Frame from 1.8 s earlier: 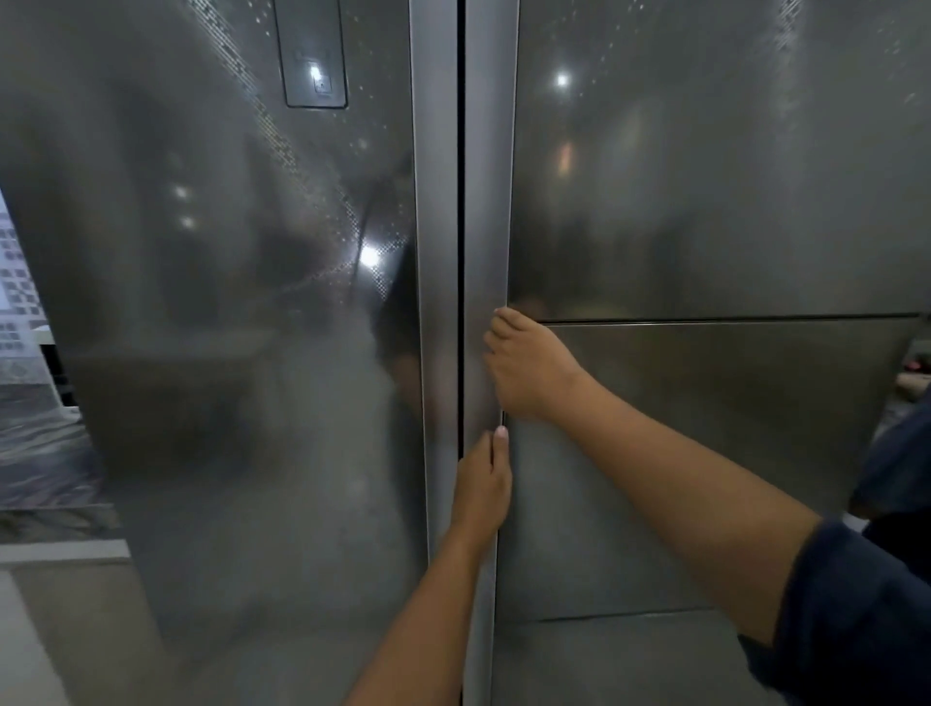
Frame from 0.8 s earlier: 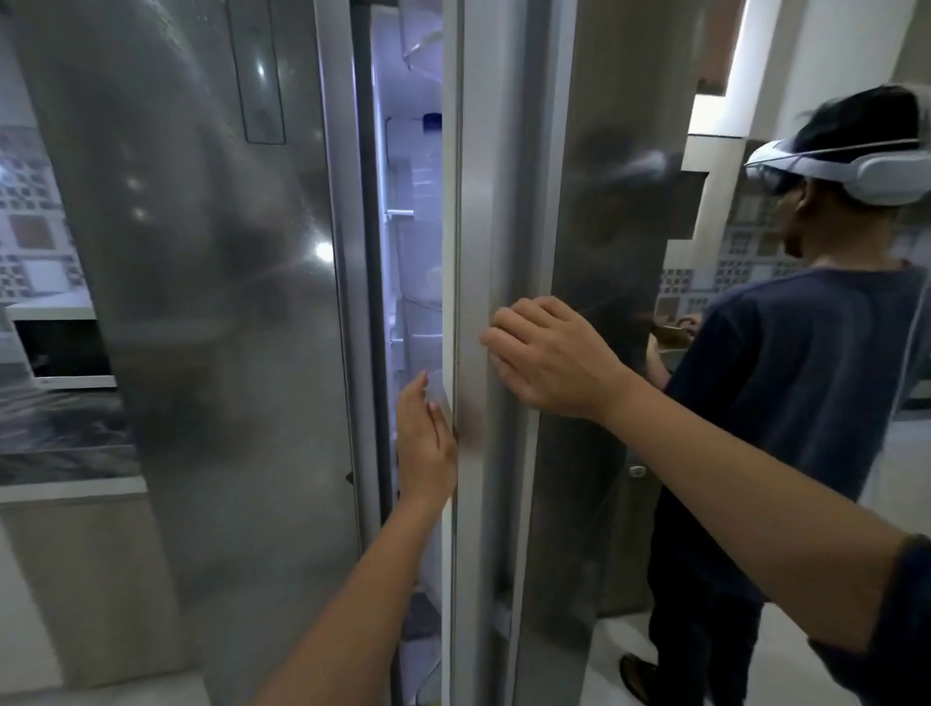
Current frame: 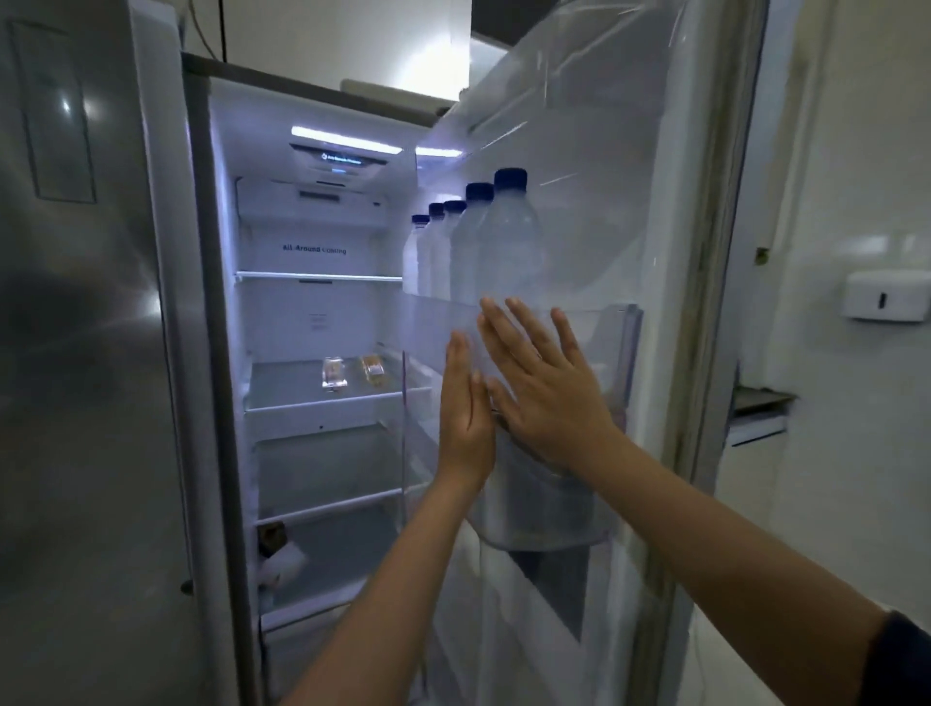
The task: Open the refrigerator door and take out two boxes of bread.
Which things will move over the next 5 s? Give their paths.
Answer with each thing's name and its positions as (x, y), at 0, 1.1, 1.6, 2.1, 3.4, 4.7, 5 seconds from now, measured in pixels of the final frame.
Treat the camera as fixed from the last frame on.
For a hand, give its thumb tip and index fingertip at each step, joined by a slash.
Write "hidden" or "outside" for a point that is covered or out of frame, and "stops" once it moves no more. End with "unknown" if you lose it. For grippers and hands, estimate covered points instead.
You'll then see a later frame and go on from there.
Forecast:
stainless steel refrigerator door with bottle racks: (545, 429) (606, 381) (488, 369) stops
clear plastic box of bread: (335, 374) (335, 374) (335, 374) (335, 374) (339, 373) (332, 356) (285, 368)
clear plastic box of bread: (374, 370) (374, 370) (374, 370) (374, 370) (360, 365) (380, 337) (355, 340)
left hand: (481, 375)/(461, 335) (579, 356)/(580, 315) (493, 374)/(504, 346) (335, 361)/(332, 352) (348, 377)/(329, 372) (341, 367)/(314, 339) (298, 385)/(258, 349)
right hand: (487, 368)/(490, 307) (655, 349)/(673, 309) (542, 329)/(568, 292) (385, 356)/(388, 342) (358, 383)/(376, 368) (377, 352)/(393, 337) (354, 361)/(372, 337)

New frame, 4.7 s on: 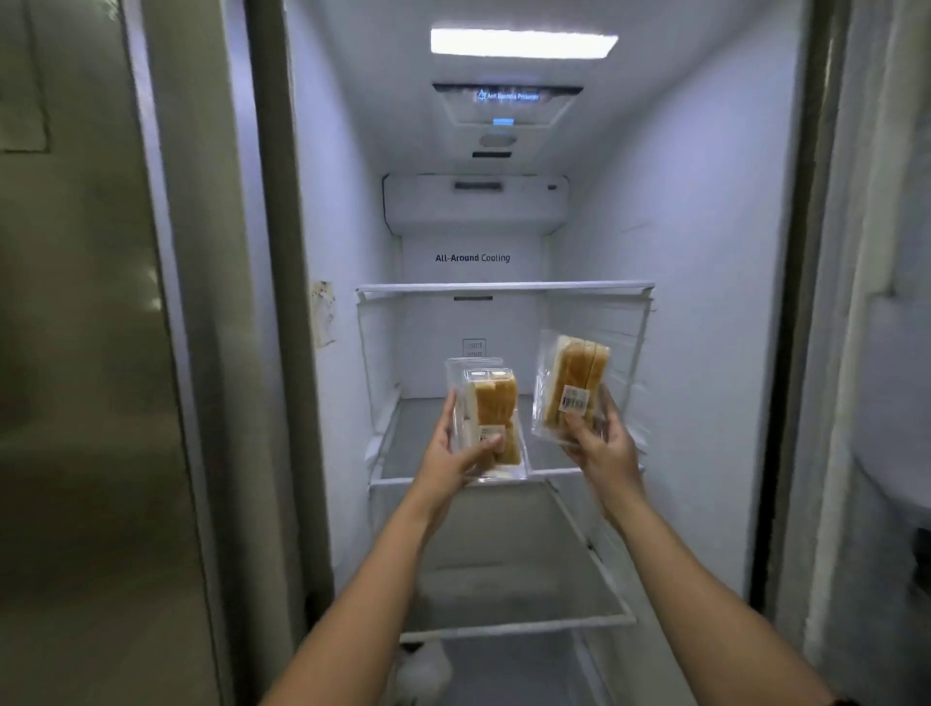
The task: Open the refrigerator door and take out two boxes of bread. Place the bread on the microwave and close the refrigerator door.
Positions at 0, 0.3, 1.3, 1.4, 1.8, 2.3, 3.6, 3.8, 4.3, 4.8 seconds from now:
clear plastic box of bread: (489, 419) (383, 480) hidden hidden hidden outside (9, 395) (17, 396) stops
clear plastic box of bread: (573, 386) (537, 410) outside outside outside outside (51, 389) (54, 391) (62, 390) (48, 386)
left hand: (504, 444)/(461, 387) (406, 529)/(346, 425) unknown
right hand: (567, 413)/(595, 384) (534, 461)/(570, 400) outside outside outside outside (54, 396)/(78, 389) (60, 397)/(82, 392) (69, 395)/(93, 396) (61, 396)/(80, 396)

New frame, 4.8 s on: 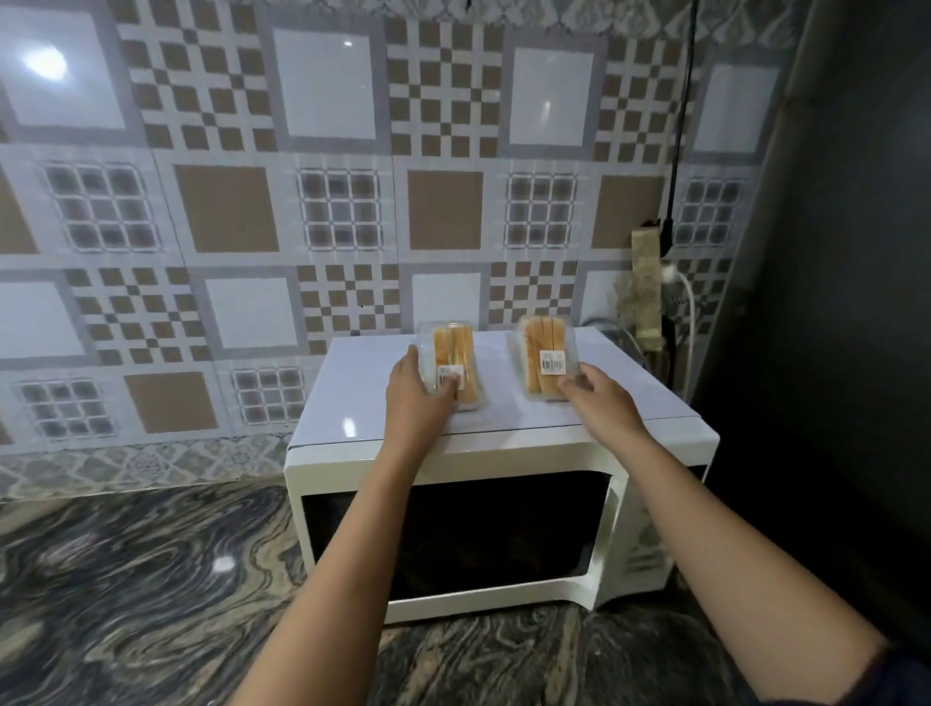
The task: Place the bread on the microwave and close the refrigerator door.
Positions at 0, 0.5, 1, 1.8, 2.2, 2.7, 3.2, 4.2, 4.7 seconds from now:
clear plastic box of bread: (451, 364) (460, 383) (460, 383) hidden hidden hidden hidden hidden hidden
clear plastic box of bread: (547, 357) (565, 371) (565, 371) hidden hidden hidden hidden hidden hidden
left hand: (453, 370)/(412, 345) (511, 459)/(466, 426) unknown
right hand: (562, 375)/(563, 369) (790, 531)/(754, 496) unknown

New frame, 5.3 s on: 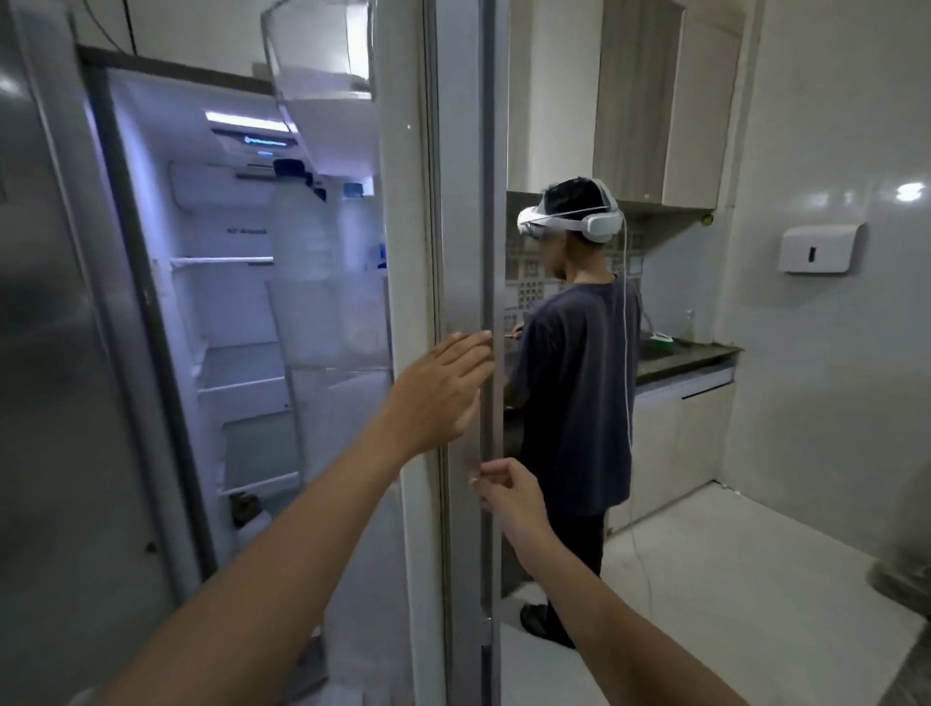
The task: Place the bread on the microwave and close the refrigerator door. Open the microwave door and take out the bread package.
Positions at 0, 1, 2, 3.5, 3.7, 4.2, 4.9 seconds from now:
stainless steel refrigerator door with bottle racks: (400, 408) (339, 343) (347, 324) hidden hidden hidden hidden
left hand: (474, 395)/(487, 364) (254, 329)/(235, 281) (224, 308)/(200, 272) outside outside outside outside
right hand: (472, 478)/(475, 473) (296, 335)/(295, 309) (272, 313)/(287, 269) outside outside outside outside

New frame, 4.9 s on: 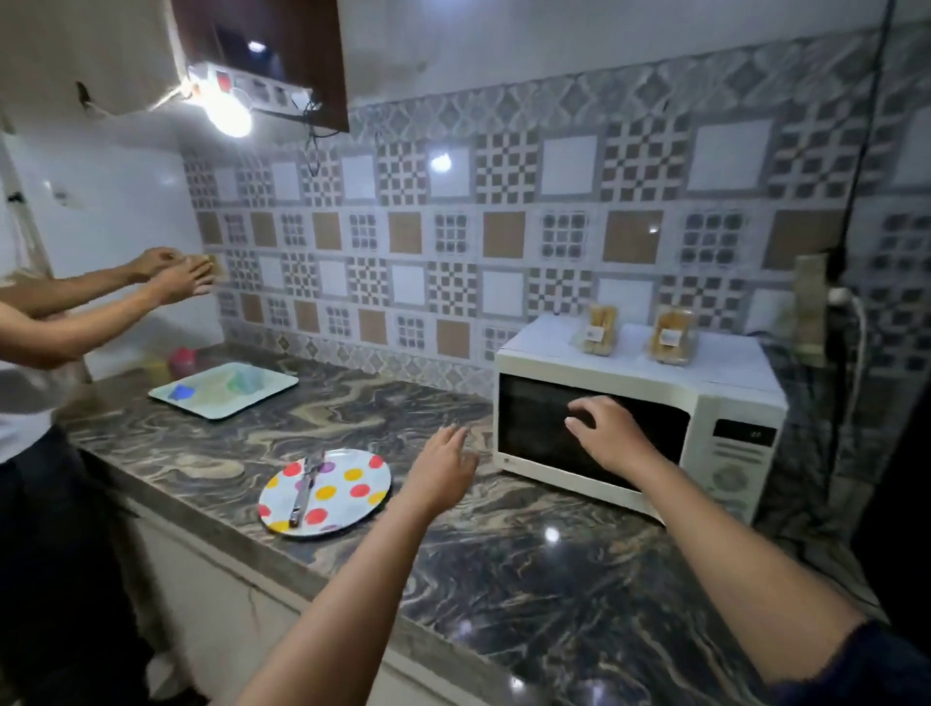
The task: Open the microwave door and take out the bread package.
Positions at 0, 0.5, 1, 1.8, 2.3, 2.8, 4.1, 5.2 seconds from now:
white microwave door with dark window: (589, 434) (589, 434) (573, 431) (572, 448) (549, 460) (470, 470) (444, 449) (411, 449)
left hand: (476, 448)/(463, 423) (681, 441)/(672, 433) (695, 428)/(689, 452) (677, 465)/(663, 486) (598, 502)/(591, 524) (409, 504)/(429, 501) (431, 446)/(417, 422) (615, 329)/(572, 318)
right hand: (567, 420)/(569, 410) (759, 410)/(757, 391) (738, 406)/(744, 382) (750, 405)/(750, 382) (614, 435)/(601, 428) (404, 461)/(405, 428) (490, 464)/(471, 437) (667, 340)/(700, 335)

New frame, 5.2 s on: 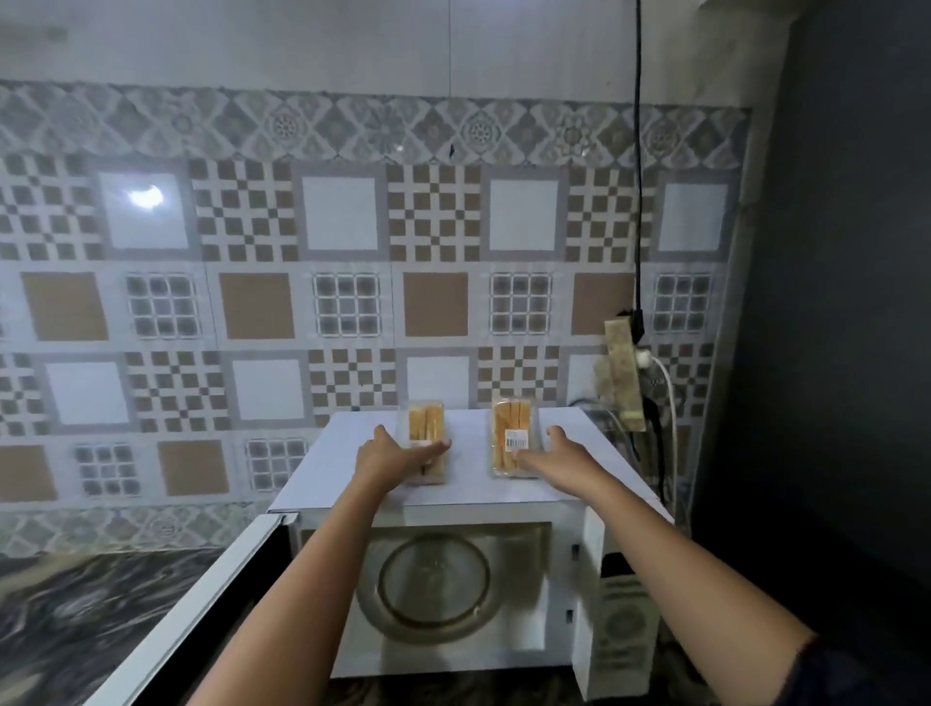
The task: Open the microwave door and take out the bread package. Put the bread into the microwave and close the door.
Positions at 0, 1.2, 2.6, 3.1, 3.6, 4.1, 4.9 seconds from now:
clear plastic box of bread: (425, 441) (462, 472) outside outside outside outside outside
clear plastic box of bread: (514, 437) (532, 471) outside outside stops
left hand: (446, 441)/(380, 426) (486, 500)/(442, 452) outside outside outside outside outside
right hand: (516, 448)/(546, 430) (527, 516)/(556, 454) outside outside outside outside outside

